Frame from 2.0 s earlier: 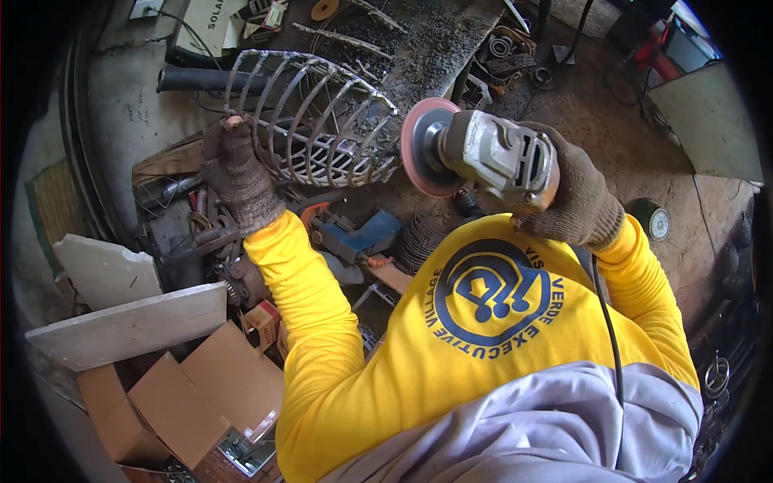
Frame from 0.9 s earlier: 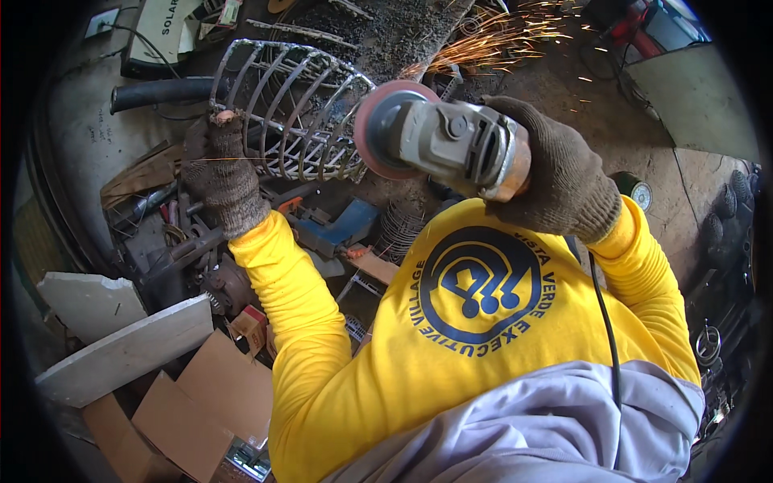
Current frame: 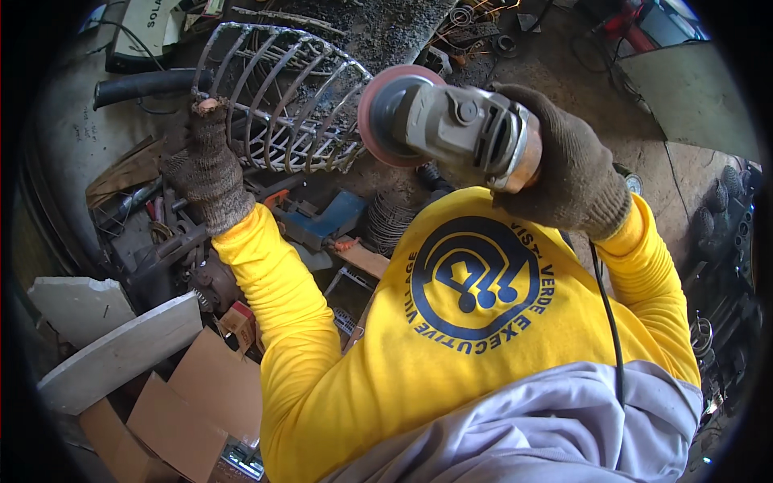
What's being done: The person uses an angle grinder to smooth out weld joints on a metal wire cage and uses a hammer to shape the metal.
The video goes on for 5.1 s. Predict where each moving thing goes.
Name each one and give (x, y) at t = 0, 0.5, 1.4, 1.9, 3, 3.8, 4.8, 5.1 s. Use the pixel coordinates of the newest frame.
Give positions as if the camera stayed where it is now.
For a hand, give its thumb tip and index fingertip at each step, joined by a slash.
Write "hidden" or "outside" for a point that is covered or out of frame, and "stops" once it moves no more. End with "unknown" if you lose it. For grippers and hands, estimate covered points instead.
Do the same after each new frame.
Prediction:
angle grinder: (457, 127) (440, 140) (463, 142) (477, 126) (466, 106) (429, 153) (491, 113) (498, 115)
welded metal wire cage: (283, 98) (267, 112) (284, 98) (305, 86) (292, 90) (274, 112) (280, 126) (276, 128)
left hand: (207, 106)/(201, 103) (192, 121)/(196, 118) (203, 105)/(195, 101) (216, 84)/(206, 69) (212, 91)/(205, 79) (199, 135)/(205, 135) (199, 127)/(176, 115) (207, 124)/(195, 123)
right hand: (505, 198)/(493, 95) (495, 207)/(473, 99) (512, 208)/(496, 105) (514, 199)/(509, 99) (499, 183)/(501, 76) (475, 224)/(467, 108) (516, 203)/(523, 104) (521, 199)/(530, 106)

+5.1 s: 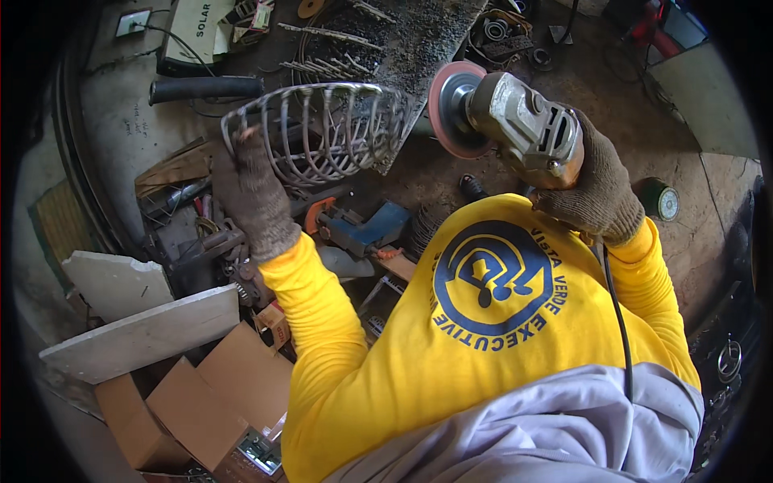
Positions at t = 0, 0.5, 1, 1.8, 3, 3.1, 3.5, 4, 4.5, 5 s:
angle grinder: (515, 121) (466, 131) (446, 138) (448, 129) (453, 143) (452, 139) (449, 135) (449, 135) (453, 138) (448, 145)
welded metal wire cage: (319, 132) (334, 135) (337, 140) stops
left hand: (258, 124)/(247, 123) (287, 160)/(272, 161) (292, 171)/(274, 173) (293, 171)/(278, 171) (289, 174)/(269, 173) stops
right hand: (538, 200)/(545, 112) (507, 203)/(497, 110) (484, 202)/(475, 108) (485, 197)/(478, 106) (490, 202)/(482, 110) (494, 201)/(481, 113) (488, 199)/(477, 110) (490, 195)/(479, 108) (484, 201)/(481, 109) (486, 201)/(477, 114)

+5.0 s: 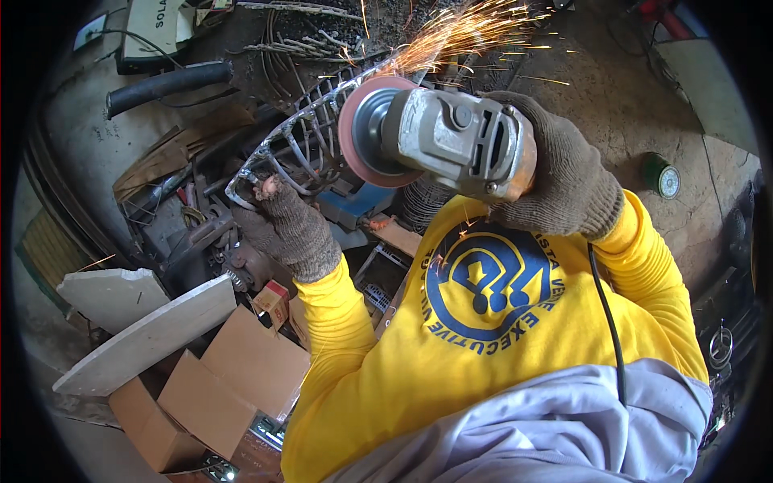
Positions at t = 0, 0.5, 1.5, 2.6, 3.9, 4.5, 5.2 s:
angle grinder: (446, 138) (450, 106) (459, 75) (447, 126) (443, 157) (453, 129) (453, 103)
welded metal wire cage: (312, 135) (310, 135) (305, 131) (307, 119) (318, 114) (310, 115) (282, 115)
left hand: (263, 178)/(245, 174) (264, 178)/(244, 174) (251, 172)/(235, 168) (257, 158)/(249, 154) (279, 145)/(254, 145) (267, 131)/(249, 124) (217, 130)/(210, 131)
right hand: (489, 203)/(481, 101) (496, 193)/(491, 76) (504, 152)/(501, 50) (513, 196)/(492, 78) (517, 202)/(485, 101) (508, 199)/(500, 89) (505, 184)/(491, 74)

